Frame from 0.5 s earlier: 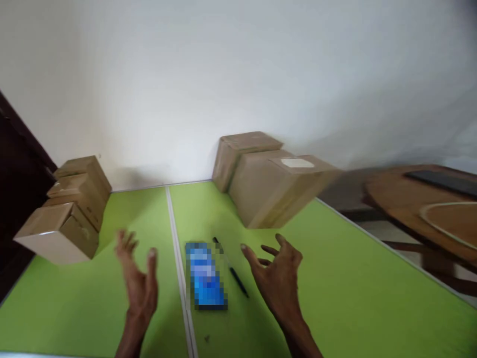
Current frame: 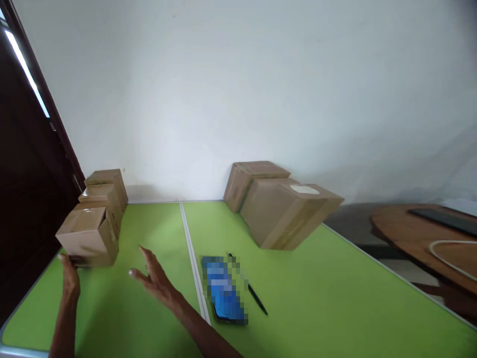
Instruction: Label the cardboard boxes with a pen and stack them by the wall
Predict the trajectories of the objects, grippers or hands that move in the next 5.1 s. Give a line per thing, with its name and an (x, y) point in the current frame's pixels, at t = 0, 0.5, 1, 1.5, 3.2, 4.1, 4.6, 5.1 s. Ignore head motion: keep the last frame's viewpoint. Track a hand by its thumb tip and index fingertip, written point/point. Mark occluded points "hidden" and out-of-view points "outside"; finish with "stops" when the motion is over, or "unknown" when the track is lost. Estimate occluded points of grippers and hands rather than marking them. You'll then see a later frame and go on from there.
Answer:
taped cardboard box with a torn corner: (88, 237) (120, 243) (138, 257) (165, 272) (175, 293) (188, 285) hidden hidden
black and clear pen: (248, 285) (248, 285) (248, 285) (248, 285) (248, 285) (248, 285) (248, 263) (284, 280)
left hand: (70, 243)/(77, 240) (96, 256)/(99, 254) (87, 257)/(92, 233) unknown
right hand: (126, 270)/(137, 245) (144, 240)/(150, 229) (173, 236)/(163, 226) (218, 251)/(184, 241) (208, 300)/(198, 264) (203, 273)/(198, 266) (249, 273)/(252, 274) (279, 277)/(259, 279)

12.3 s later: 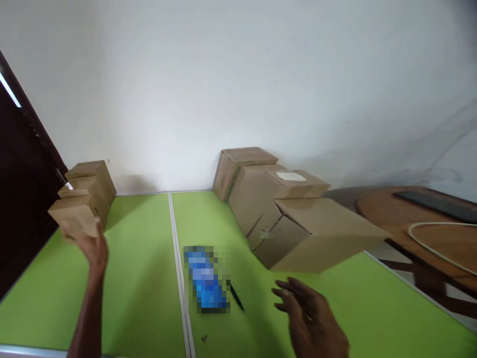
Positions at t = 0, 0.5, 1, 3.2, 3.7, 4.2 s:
flat cardboard box with a round dark mark: (78, 215) (93, 221) (137, 244) (147, 280) (157, 296) (167, 312)
black and clear pen: (231, 286) (231, 286) (231, 286) (231, 286) (231, 286) (252, 256)
left hand: (101, 215)/(81, 210) (74, 208)/(73, 209) (107, 238)/(124, 235) unknown
right hand: (279, 288)/(282, 283) (172, 271)/(168, 272) (153, 273)/(163, 243) (145, 286)/(175, 245) (209, 268)/(216, 251) (236, 261)/(235, 269)

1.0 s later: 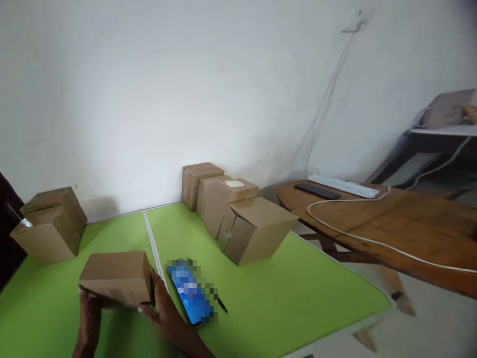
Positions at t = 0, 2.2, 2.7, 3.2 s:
flat cardboard box with a round dark mark: (118, 279) (135, 321) (148, 337) (162, 353)
black and clear pen: (216, 296) (216, 296) (216, 296) (225, 262)
right hand: (139, 310)/(145, 270) (133, 330)/(158, 270) (193, 285)/(196, 265) (214, 271)/(215, 279)

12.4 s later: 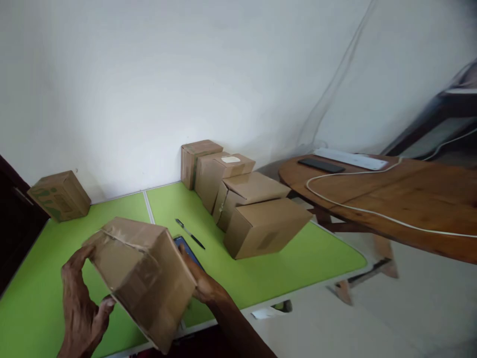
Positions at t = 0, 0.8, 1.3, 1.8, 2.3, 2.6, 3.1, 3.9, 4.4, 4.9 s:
large taped cardboard box with a dark corner hole: (143, 278) (122, 273) (131, 283) (145, 278) (142, 279) stops
black and clear pen: (191, 234) (191, 234) (191, 234) (191, 234) (188, 230) (195, 221) (181, 249) (198, 219) (197, 230) (195, 235)
left hand: (113, 296)/(93, 247) (95, 273)/(99, 289) (125, 264)/(87, 250) (146, 249)/(125, 239) (151, 259)/(118, 234) (153, 260)/(118, 234) (146, 256)/(118, 234) (150, 258)/(114, 236) stops

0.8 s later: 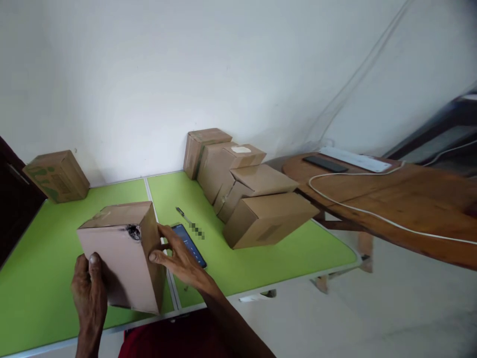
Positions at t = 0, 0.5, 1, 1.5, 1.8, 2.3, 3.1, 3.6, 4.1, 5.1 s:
large taped cardboard box with a dark corner hole: (123, 256) (131, 265) (146, 262) (144, 262) (142, 262) (144, 262) (143, 263) (145, 261) (142, 264) (128, 266)
black and clear pen: (190, 223) (190, 223) (190, 223) (188, 217) (196, 208) (190, 234) (205, 205) (197, 218) (197, 223) (197, 223)
left hand: (95, 255)/(98, 270) (127, 247)/(86, 232) (149, 233)/(126, 223) (153, 244)/(119, 217) (155, 244)/(119, 217) (148, 240)/(118, 217) (153, 242)/(114, 219) (152, 241)/(113, 217) (150, 243)/(113, 218) (129, 245)/(115, 222)
right hand: (145, 255)/(147, 226) (141, 242)/(149, 215) (149, 233)/(152, 218) (188, 219)/(191, 215) (189, 214)/(192, 218) (156, 229)/(150, 228) (180, 210)/(175, 211) (194, 229)/(197, 225) (176, 262)/(186, 248) (169, 287)/(149, 250)

